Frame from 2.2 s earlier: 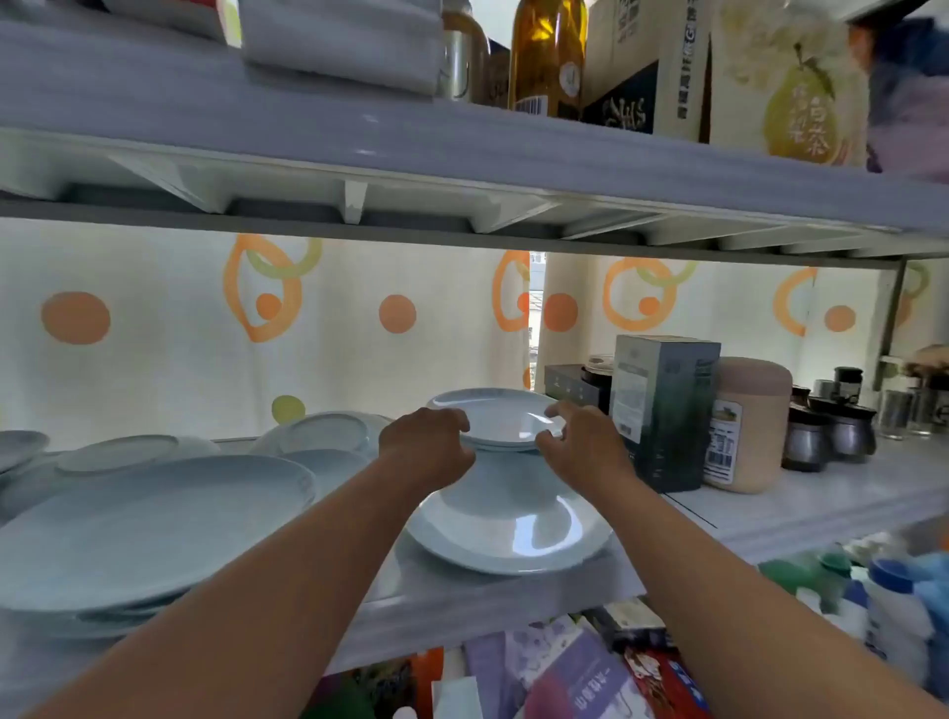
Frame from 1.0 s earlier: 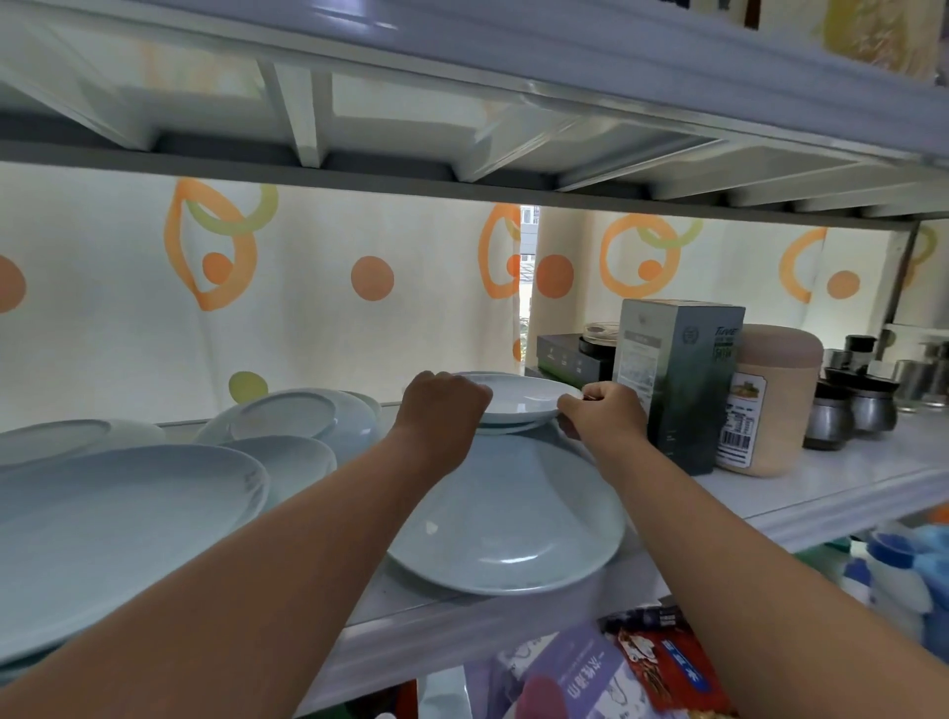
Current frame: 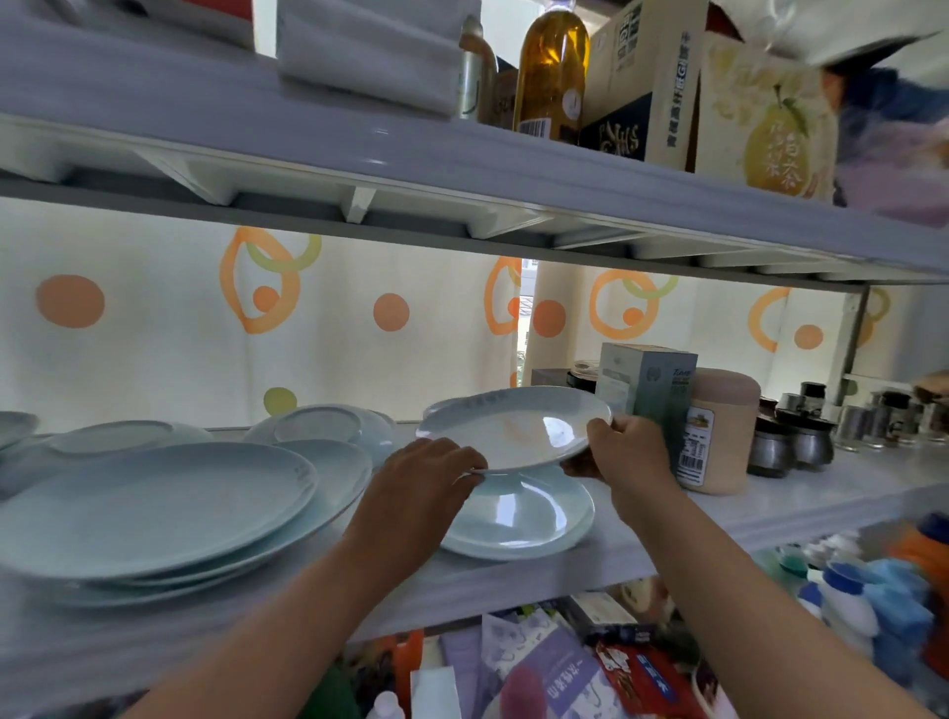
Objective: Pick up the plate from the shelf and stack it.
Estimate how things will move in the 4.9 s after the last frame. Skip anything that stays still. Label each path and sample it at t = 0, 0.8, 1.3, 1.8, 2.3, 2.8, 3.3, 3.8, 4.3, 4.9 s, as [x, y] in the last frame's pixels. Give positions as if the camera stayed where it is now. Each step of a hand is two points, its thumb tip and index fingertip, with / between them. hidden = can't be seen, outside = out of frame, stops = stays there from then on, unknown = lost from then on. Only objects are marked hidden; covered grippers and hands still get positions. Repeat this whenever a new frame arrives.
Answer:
pale blue plate with lettering: [515, 427] [537, 503] [504, 502] stops
pale blue plate with lettering: [442, 408] [442, 408] [442, 408] [442, 408] [479, 413] [465, 407] [407, 388] [228, 417] outside outside
left hand: [483, 469]/[484, 473] [495, 550]/[510, 546] [492, 535]/[499, 529] [470, 441]/[470, 430] [474, 443]/[467, 420] [468, 435]/[457, 399] [415, 411]/[403, 378] [197, 428]/[205, 393] outside outside
right hand: [594, 428]/[580, 432] [628, 501]/[615, 506] [611, 470]/[633, 452] [496, 446]/[496, 428] [490, 442]/[489, 442] [505, 410]/[494, 401] [460, 400]/[459, 399] [310, 420]/[317, 424] [105, 466]/[83, 472] [107, 511]/[46, 498]

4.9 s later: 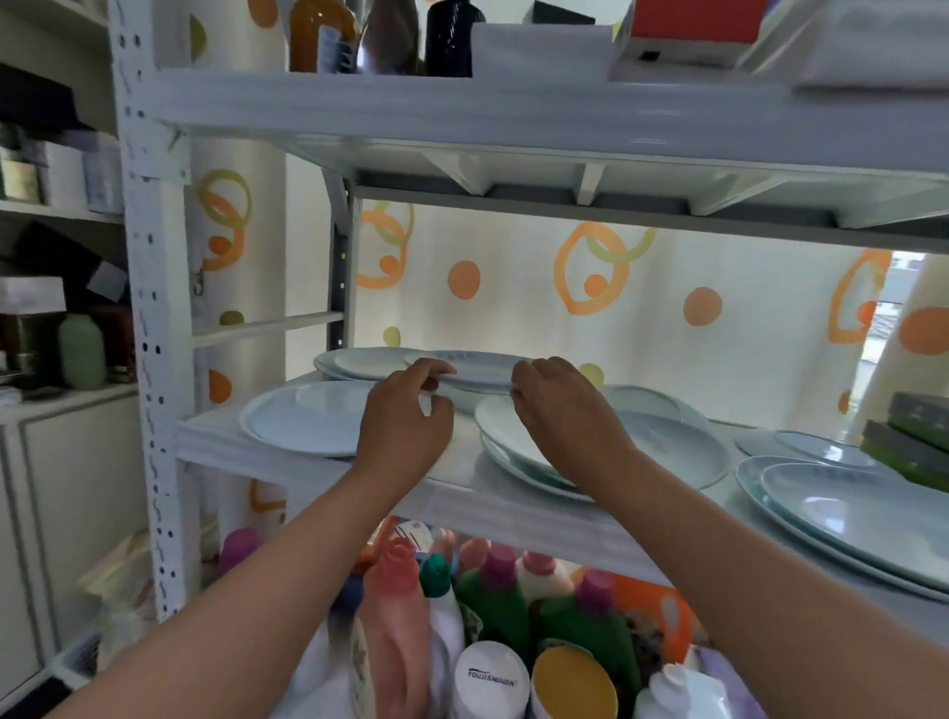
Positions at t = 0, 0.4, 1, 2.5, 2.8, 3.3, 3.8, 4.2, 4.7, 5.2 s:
pale blue plate with lettering: [477, 371] [615, 387] [579, 417] [553, 427] stops
small pale blue plate: [808, 451] [808, 451] [808, 451] hidden hidden hidden [757, 440] [761, 441] [758, 423] [755, 404]
left hand: [438, 394]/[455, 370] [581, 399]/[592, 380] [540, 425]/[563, 418] [825, 421]/[799, 416] [799, 414]/[785, 411] [786, 407]/[778, 404] [771, 405]/[757, 395] [761, 405]/[751, 391] [756, 404]/[746, 392] [748, 398]/[742, 385]
right hand: [547, 427]/[532, 408] [676, 411]/[673, 413] [634, 434]/[638, 446] [835, 452]/[854, 462] [807, 458]/[815, 447] [733, 454]/[759, 448] [749, 453]/[745, 429] [758, 427]/[755, 420] [735, 459]/[733, 431] [761, 411]/[747, 400]

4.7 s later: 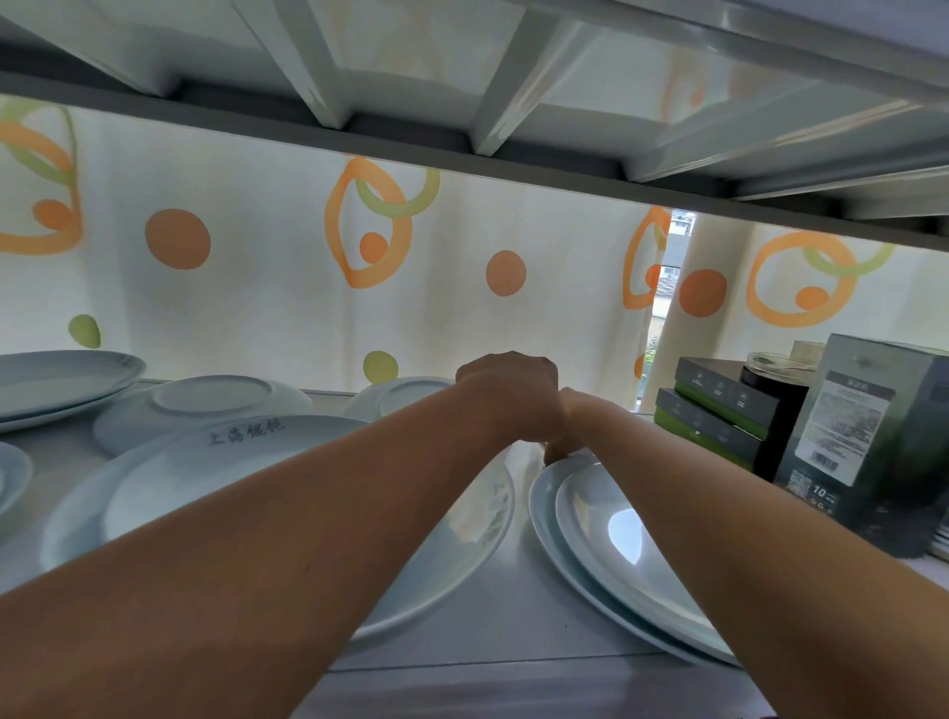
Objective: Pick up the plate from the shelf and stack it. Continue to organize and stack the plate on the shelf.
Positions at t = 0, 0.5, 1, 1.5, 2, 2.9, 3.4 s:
pale blue plate with lettering: [252, 482] [252, 482] [252, 482] [252, 482] [252, 482] [278, 482] [290, 483]
small pale blue plate: [558, 421] [554, 398] [596, 378] [595, 411] [602, 426] [621, 492] [621, 492]
left hand: [553, 402]/[543, 384] [542, 397]/[538, 376] [543, 396]/[538, 375] [541, 397]/[535, 378] [534, 411]/[527, 391] [369, 593]/[364, 544] [368, 581]/[396, 541]
right hand: [541, 459]/[540, 422] [565, 398]/[551, 385] [659, 369]/[650, 358] [655, 405]/[640, 386] [642, 414]/[644, 401] [399, 495]/[438, 498] [448, 502]/[449, 495]

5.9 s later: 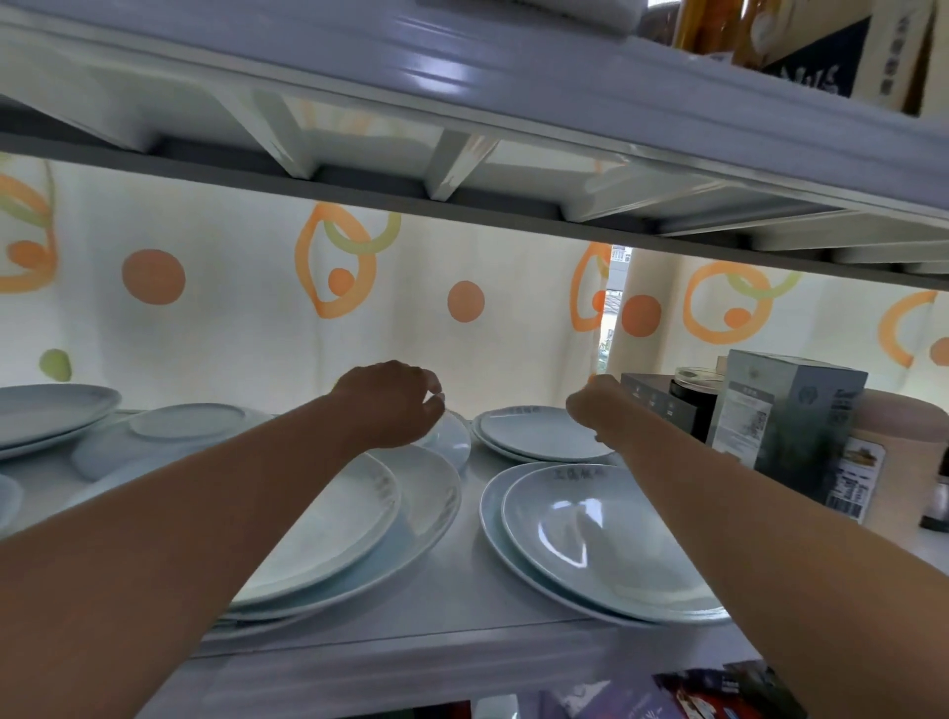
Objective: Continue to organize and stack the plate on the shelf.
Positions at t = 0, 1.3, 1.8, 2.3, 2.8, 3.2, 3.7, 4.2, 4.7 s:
small pale blue plate: [437, 439] [404, 421] [398, 407] [408, 403] [444, 376] [520, 325] [557, 397] [560, 422] [536, 427]
left hand: [442, 390]/[439, 387] [381, 406]/[374, 414] [375, 400]/[367, 413] [351, 357]/[361, 374] [381, 373]/[378, 394] [461, 361]/[461, 363] [512, 401]/[505, 408] [507, 409]/[487, 424] [482, 408]/[467, 420]
right hand: [573, 402]/[573, 403] [432, 443]/[443, 463] [451, 418]/[448, 426] [484, 414]/[475, 407] [497, 365]/[493, 372] [535, 342]/[539, 339] [585, 428]/[550, 405] [593, 451]/[573, 437] [573, 441]/[561, 432]

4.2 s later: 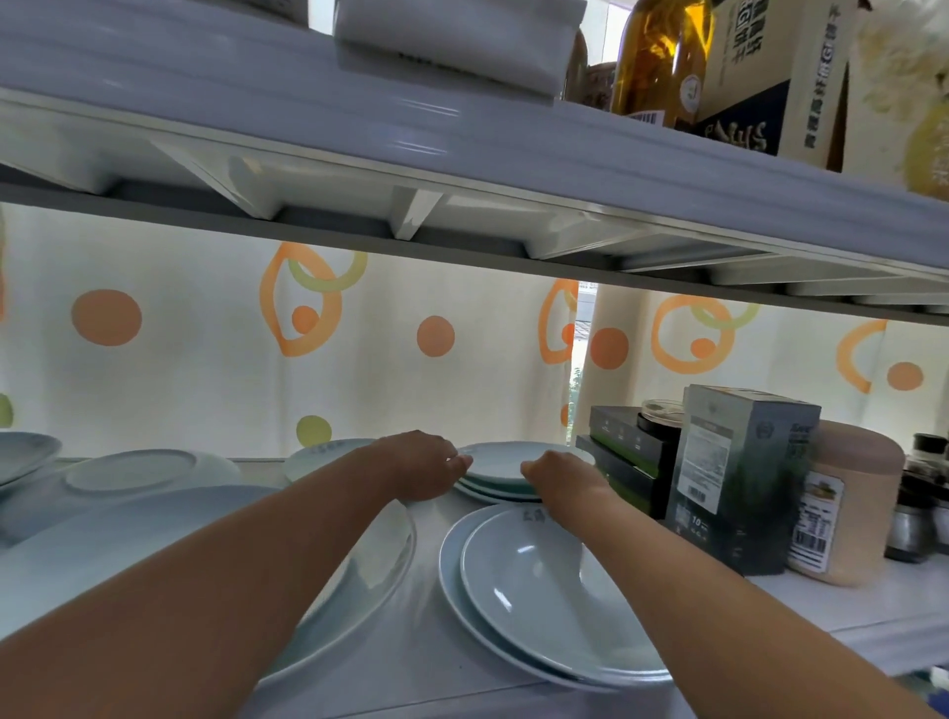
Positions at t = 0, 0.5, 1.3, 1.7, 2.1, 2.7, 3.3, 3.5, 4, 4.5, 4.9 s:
small pale blue plate: [522, 463] [497, 470] [497, 470] [497, 470] [497, 470] [497, 470] [497, 470] hidden hidden hidden hidden
small pale blue plate: [326, 460] [326, 460] [326, 460] [319, 463] [328, 434] [458, 450] [494, 453] [503, 460] [491, 460] stops
left hand: [469, 450]/[450, 465] [442, 450]/[430, 462] [304, 437]/[305, 451] [295, 449]/[287, 462] [292, 450]/[306, 429] [397, 435]/[401, 443] [433, 466]/[449, 430] [428, 467]/[446, 430] [397, 474]/[417, 441] [312, 484]/[334, 456] [85, 465]/[112, 436]
right hand: [560, 490]/[540, 476] [538, 481]/[527, 471] [382, 495]/[389, 480] [397, 471]/[404, 479] [393, 439]/[400, 439] [534, 498]/[523, 474] [559, 472]/[543, 462] [577, 479]/[556, 478] [560, 489]/[540, 486] [496, 462]/[468, 447] [303, 443]/[283, 423]

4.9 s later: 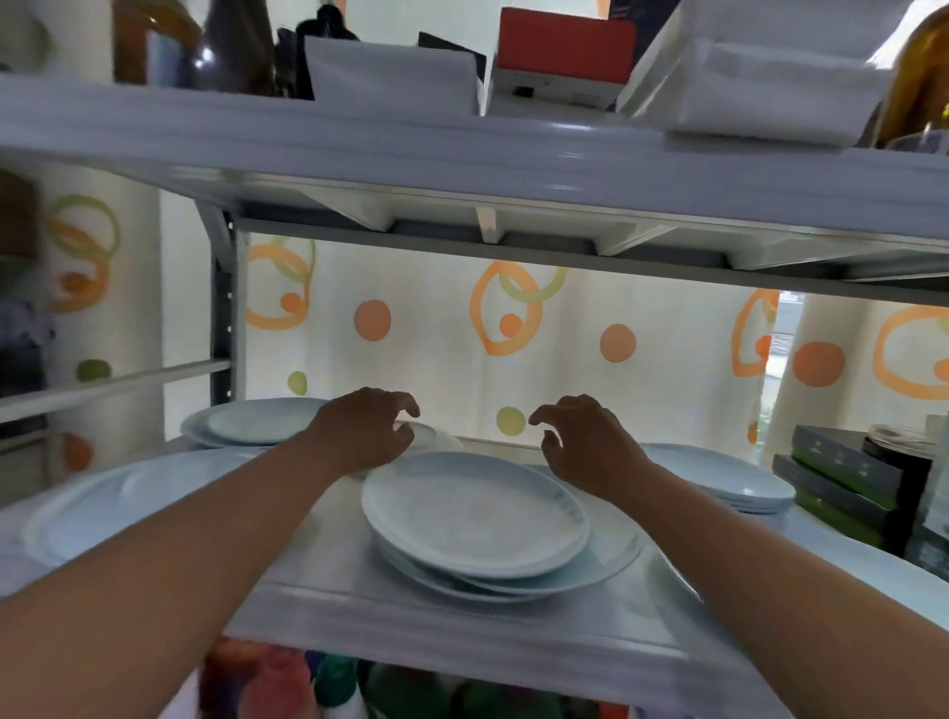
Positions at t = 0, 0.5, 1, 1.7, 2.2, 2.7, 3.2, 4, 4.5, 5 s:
small pale blue plate: [423, 440] [423, 440] [423, 440] [367, 445] [414, 430] [421, 415] [435, 386] [662, 381] [685, 422] [706, 460]
left hand: [414, 423]/[420, 406] [318, 432]/[331, 425] [305, 445]/[326, 435] [289, 440]/[313, 428] [296, 447]/[318, 433] [304, 446]/[323, 434] [345, 430]/[358, 416] [622, 451]/[634, 406] [659, 476]/[668, 450] [656, 476]/[666, 456]
right hand: [549, 426]/[529, 409] [380, 438]/[393, 411] [344, 471]/[369, 429] [354, 468]/[366, 437] [379, 429]/[374, 424] [399, 408]/[386, 400] [466, 378]/[451, 359] [736, 404]/[736, 399] unknown

